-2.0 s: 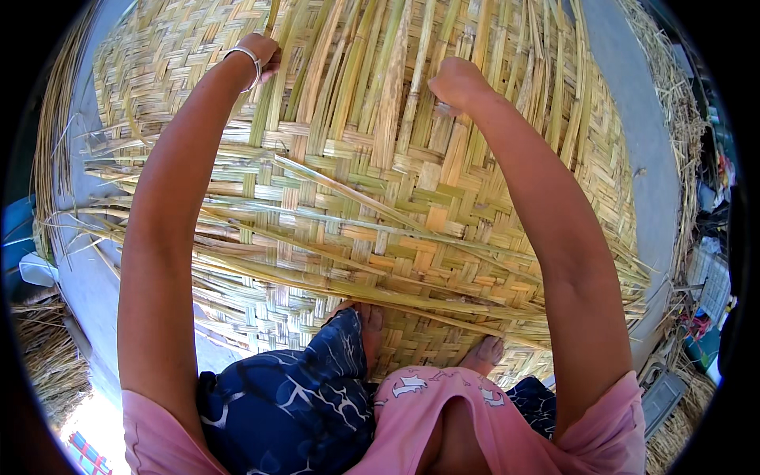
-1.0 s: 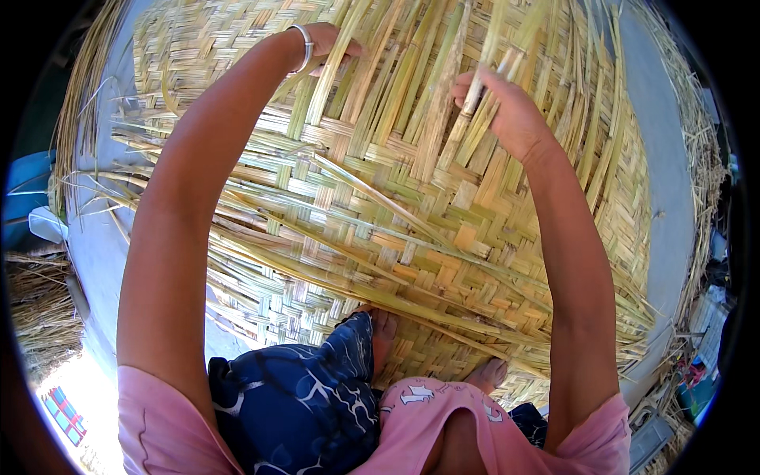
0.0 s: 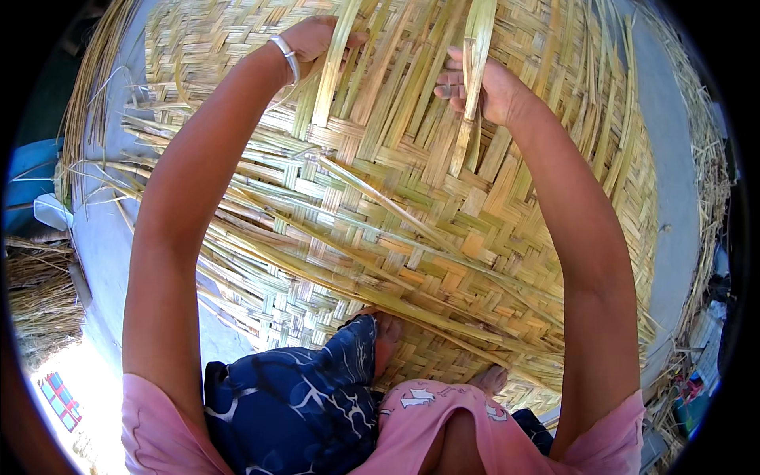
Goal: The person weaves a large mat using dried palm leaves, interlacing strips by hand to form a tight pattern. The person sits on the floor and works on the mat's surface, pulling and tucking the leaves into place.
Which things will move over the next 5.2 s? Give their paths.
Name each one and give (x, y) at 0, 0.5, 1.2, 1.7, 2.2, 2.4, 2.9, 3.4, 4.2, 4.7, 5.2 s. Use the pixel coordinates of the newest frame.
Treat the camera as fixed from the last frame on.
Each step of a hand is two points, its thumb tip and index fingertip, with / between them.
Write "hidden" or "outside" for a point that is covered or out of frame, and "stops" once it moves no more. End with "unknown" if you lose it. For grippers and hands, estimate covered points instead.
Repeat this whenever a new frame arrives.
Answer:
long yellow-green palm strip: (297, 81) (366, 42) (451, 72) (498, 147) (531, 171) (534, 173) (525, 173) (477, 137) (411, 105) (383, 96) (377, 101)
left hand: (367, 38)/(364, 36) (359, 12)/(371, 28) (320, 63)/(322, 54) (322, 73)/(314, 74) (295, 64)/(285, 64) (288, 63)/(271, 67) (294, 56)/(275, 59) (319, 62)/(304, 61) outside/(239, 3) unknown
right hand: (448, 51)/(446, 62) (503, 2)/outside (557, 103)/(544, 99) (663, 264)/(654, 264) (624, 252)/(619, 247) (616, 244)/(611, 236) (621, 259)/(617, 254) (551, 206)/(559, 196) (508, 155)/(517, 158) stops

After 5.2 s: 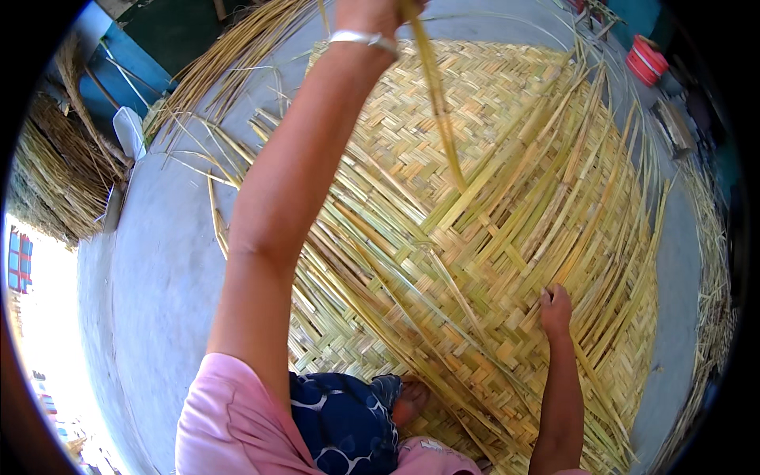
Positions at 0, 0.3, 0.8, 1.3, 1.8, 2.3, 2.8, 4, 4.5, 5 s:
long yellow-green palm strip: (492, 228) (511, 203) (493, 236) (496, 236) (504, 244) (498, 262) (497, 265) (496, 266) (491, 265) (533, 302)
left hand: outside (619, 334)/(620, 326) outside (387, 135)/(379, 118) (453, 189)/(445, 182) (436, 203)/(429, 200) (434, 201)/(427, 195) (455, 257)/(473, 228) (450, 268)/(462, 247) (454, 262)/(465, 243)
right hand: (544, 291)/(550, 297) (544, 290)/(550, 294) (543, 288)/(549, 296) (547, 290)/(552, 299) (549, 290)/(554, 294) (540, 303)/(546, 306) (534, 297)/(541, 304) (520, 297)/(519, 272) (504, 294)/(505, 266) (502, 334)/(514, 316)

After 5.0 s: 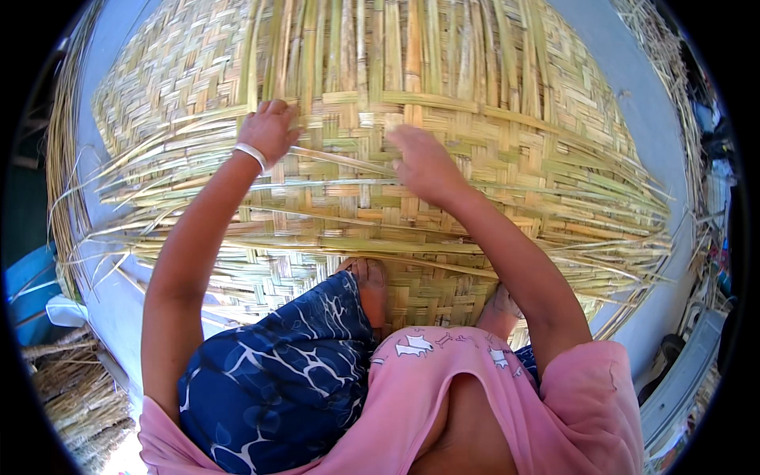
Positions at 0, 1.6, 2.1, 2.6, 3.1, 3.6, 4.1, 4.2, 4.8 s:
long yellow-green palm strip: (404, 97) outside (410, 26) (409, 68) (468, 49) (510, 93) (514, 101) (510, 104) (513, 115)
left hand: (297, 131)/(293, 107) (414, 65)/(405, 60) (414, 60)/(408, 59) (432, 48)/(432, 57) (451, 72)/(453, 79) (410, 87)/(416, 84) (447, 113)/(434, 75) (448, 121)/(438, 84) (442, 145)/(443, 110)
right hand: (400, 152)/(398, 125) (481, 42)/(482, 46) (492, 41)/(482, 41) (494, 17)/(468, 20) (478, 24)/(460, 30) (591, 98)/(587, 99) (572, 102)/(562, 99) (543, 102)/(537, 99) (513, 131)/(519, 131)

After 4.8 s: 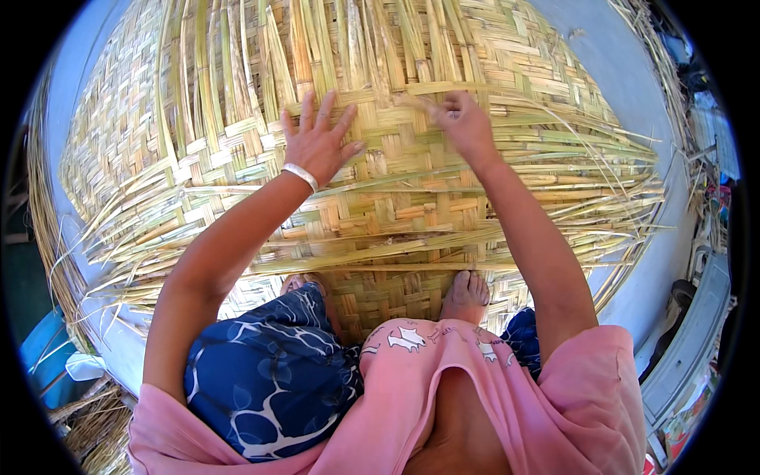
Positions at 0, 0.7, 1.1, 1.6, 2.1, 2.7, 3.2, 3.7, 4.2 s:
long yellow-green palm strip: (433, 88) (462, 87) (479, 60) (383, 26) (383, 25) (385, 24) (399, 37) (488, 56) (483, 80)
left hand: (358, 142)/(351, 105) (433, 98)/(445, 78) (450, 94)/(438, 88) (427, 65)/(414, 71) (432, 64)/(418, 73) (435, 63)/(420, 71) (430, 83)/(425, 77) (427, 95)/(431, 88) (425, 127)/(426, 92)
right hand: (435, 105)/(445, 104) (464, 140)/(456, 147) (520, 5)/(506, 9) (429, 29)/(448, 40) (433, 27)/(450, 35) (438, 14)/(433, 23) (447, 29)/(433, 37) (554, 41)/(534, 29) (518, 68)/(513, 70)

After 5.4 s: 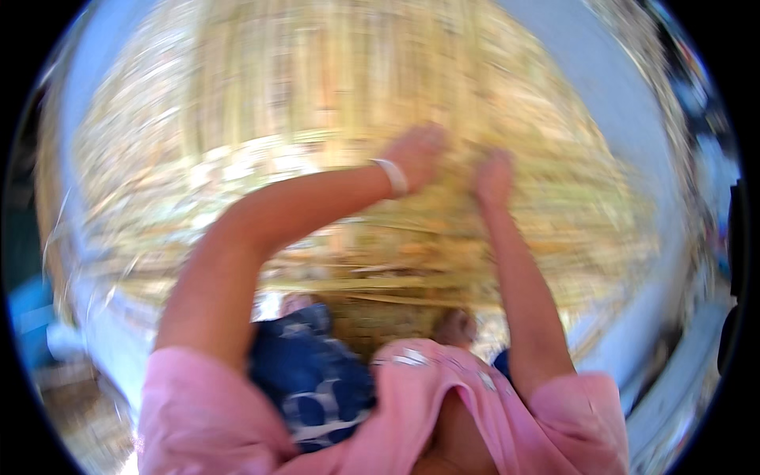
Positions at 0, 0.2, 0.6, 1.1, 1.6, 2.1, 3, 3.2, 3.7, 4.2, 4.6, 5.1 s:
long golden palm strip: hidden (156, 166) (156, 166) (134, 174) (133, 181) (71, 216) outside outside outside (264, 82) (251, 139) (357, 102)
left hand: (434, 167)/(439, 145) (370, 161)/(372, 136) (137, 169)/(138, 178) (119, 178)/(122, 181) (79, 207)/(86, 203) unknown
right hand: (483, 161)/(488, 151) (491, 169)/(497, 153) (384, 161)/(381, 135) (249, 192)/(233, 178) (253, 191)/(238, 178) (253, 187)/(239, 173) unknown

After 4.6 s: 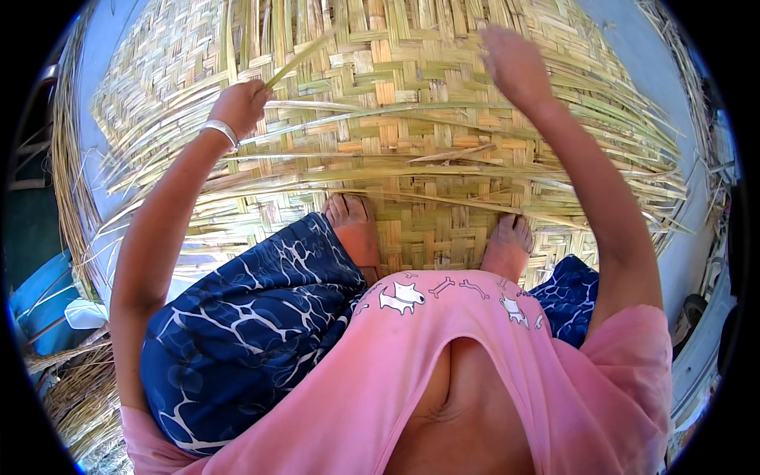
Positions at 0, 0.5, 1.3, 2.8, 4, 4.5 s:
long golden palm strip: (291, 65) (418, 13) (427, 44) (440, 32) hidden outside
left hand: (269, 88)/(265, 101) (346, 69)/(346, 79) (365, 74)/(350, 91) (276, 98)/(259, 105) unknown
right hand: (479, 50)/(477, 41) (411, 87)/(411, 84) (473, 32)/(467, 33) (484, 15)/(473, 9) unknown

